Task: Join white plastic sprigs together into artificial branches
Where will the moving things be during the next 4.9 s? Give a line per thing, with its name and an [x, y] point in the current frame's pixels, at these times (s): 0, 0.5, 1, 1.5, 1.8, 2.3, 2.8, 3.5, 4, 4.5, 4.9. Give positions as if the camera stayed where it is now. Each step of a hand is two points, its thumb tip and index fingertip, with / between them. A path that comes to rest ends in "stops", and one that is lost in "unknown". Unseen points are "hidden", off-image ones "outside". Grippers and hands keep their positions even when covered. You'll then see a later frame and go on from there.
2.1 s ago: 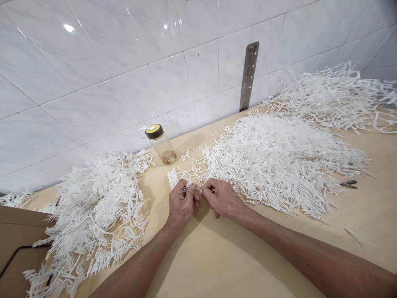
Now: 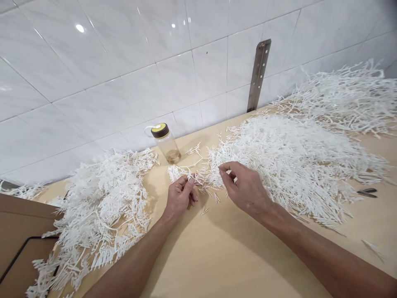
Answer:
white plastic branch with sprigs: [193, 176] [195, 177] [195, 177] [196, 177] [195, 177] [195, 179] [195, 178] [198, 182] stops
left hand: [196, 178]/[199, 185] [204, 183]/[199, 185] [196, 177]/[202, 187] [198, 179]/[194, 185] [196, 179]/[189, 184] [196, 178]/[195, 188] [198, 183]/[194, 184] [198, 188]/[207, 182] [199, 188]/[203, 182] [200, 188]/[202, 187] [201, 187]/[204, 189]
right hand: [224, 172]/[219, 172] [208, 186]/[207, 186] [211, 185]/[210, 187] [208, 186]/[206, 185] [209, 188]/[211, 188] [208, 187]/[203, 186] [205, 184]/[212, 196] [205, 186]/[206, 196] [207, 181]/[213, 193] [205, 186]/[214, 197] [209, 184]/[212, 191]

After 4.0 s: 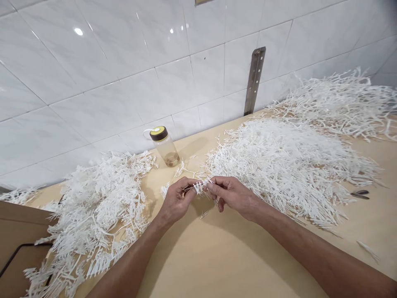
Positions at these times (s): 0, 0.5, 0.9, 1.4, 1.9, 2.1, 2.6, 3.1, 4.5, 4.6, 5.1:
left hand: [199, 191]/[203, 185] [200, 191]/[202, 191] [201, 191]/[203, 193] [196, 192]/[203, 193] [199, 189]/[199, 199] [199, 190]/[199, 200] [195, 192]/[203, 192] [195, 193]/[205, 193] [195, 191]/[205, 187] [196, 191]/[206, 188] [194, 191]/[204, 192]
right hand: [207, 184]/[212, 196] [204, 190]/[213, 201] [209, 187]/[211, 194] [211, 187]/[211, 194] [212, 186]/[212, 193] [225, 175]/[224, 181] [205, 188]/[206, 196] [207, 192]/[209, 198] [203, 192]/[207, 199] [204, 191]/[207, 198] [207, 195]/[210, 202]

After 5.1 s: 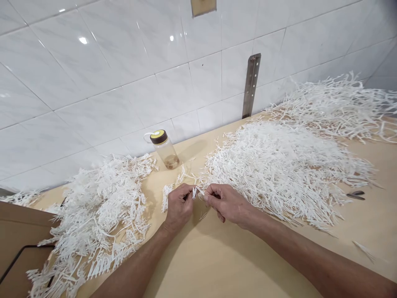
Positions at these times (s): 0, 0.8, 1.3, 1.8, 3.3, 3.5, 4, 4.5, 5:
left hand: [193, 192]/[202, 193] [195, 192]/[202, 192] [197, 195]/[204, 199] [196, 194]/[203, 200] [194, 191]/[201, 194] [195, 192]/[201, 194] [196, 195]/[204, 185] [196, 195]/[205, 183] [199, 196]/[207, 183]
right hand: [205, 196]/[208, 203] [208, 189]/[205, 187] [208, 189]/[207, 195] [223, 173]/[221, 176] [218, 178]/[214, 179] [202, 191]/[201, 195] [201, 194]/[204, 198] [200, 191]/[203, 195] [200, 187]/[206, 194]

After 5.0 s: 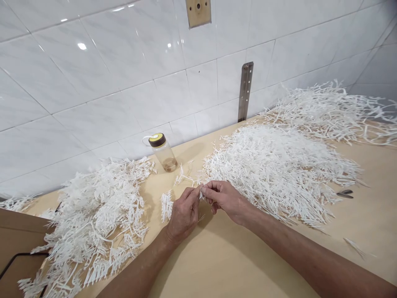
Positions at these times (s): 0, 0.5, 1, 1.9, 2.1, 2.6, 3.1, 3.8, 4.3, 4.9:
left hand: [197, 198]/[205, 184] [196, 198]/[202, 193] [195, 196]/[201, 197] [200, 196]/[202, 203] [200, 197]/[200, 206] [201, 195]/[205, 197] [188, 185]/[190, 185] [200, 199]/[199, 177] [187, 191]/[193, 184] [194, 176]/[195, 182]
right hand: [199, 188]/[205, 196] [198, 193]/[203, 199] [201, 197]/[196, 197] [204, 190]/[203, 196] [204, 192]/[203, 199] [220, 177]/[221, 177] [207, 197]/[206, 201] [200, 187]/[201, 195] [209, 175]/[211, 185] [215, 170]/[209, 170]

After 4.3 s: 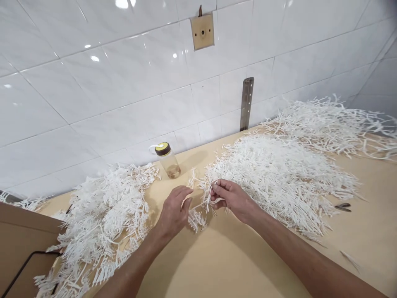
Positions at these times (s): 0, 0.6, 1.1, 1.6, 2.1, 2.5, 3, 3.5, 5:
white plastic branch with sprigs: [200, 197] [199, 186] [196, 177] [201, 175] [200, 172] [200, 169] [206, 178] [205, 180] [201, 185]
left hand: [190, 199]/[196, 192] [196, 185]/[197, 190] [198, 161]/[205, 165] [205, 157]/[208, 165] [204, 156]/[209, 162] [209, 161]/[206, 170] [217, 178]/[211, 179] [215, 178]/[208, 179] [214, 178]/[211, 186]
right hand: [211, 185]/[213, 194] [216, 180]/[211, 179] [215, 181]/[213, 187] [223, 171]/[219, 172] [208, 170]/[205, 175] [215, 170]/[216, 175] [221, 175]/[222, 183] [220, 176]/[223, 184] [228, 170]/[224, 169]

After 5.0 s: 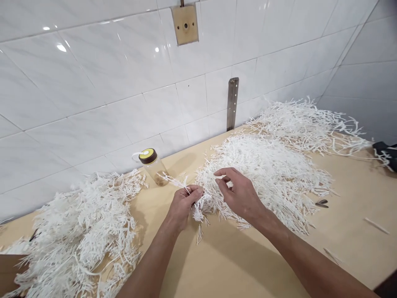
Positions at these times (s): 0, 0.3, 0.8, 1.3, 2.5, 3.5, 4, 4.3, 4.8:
white plastic branch with sprigs: [192, 197] [196, 197] [194, 209] [191, 214] [189, 210] [191, 208] [201, 206] stops
left hand: [206, 189]/[203, 196] [209, 191]/[208, 196] [208, 210]/[205, 210] [207, 209]/[203, 215] [203, 202]/[203, 209] [212, 207]/[206, 206] [204, 201]/[199, 204] [206, 202]/[198, 209] [202, 201]/[197, 206]
right hand: [219, 179]/[216, 178] [209, 193]/[209, 196] [210, 202]/[213, 212] [210, 205]/[211, 215] [206, 203]/[204, 206] [208, 201]/[207, 206] [210, 197]/[213, 205] [210, 198]/[212, 204] [202, 206]/[201, 201]

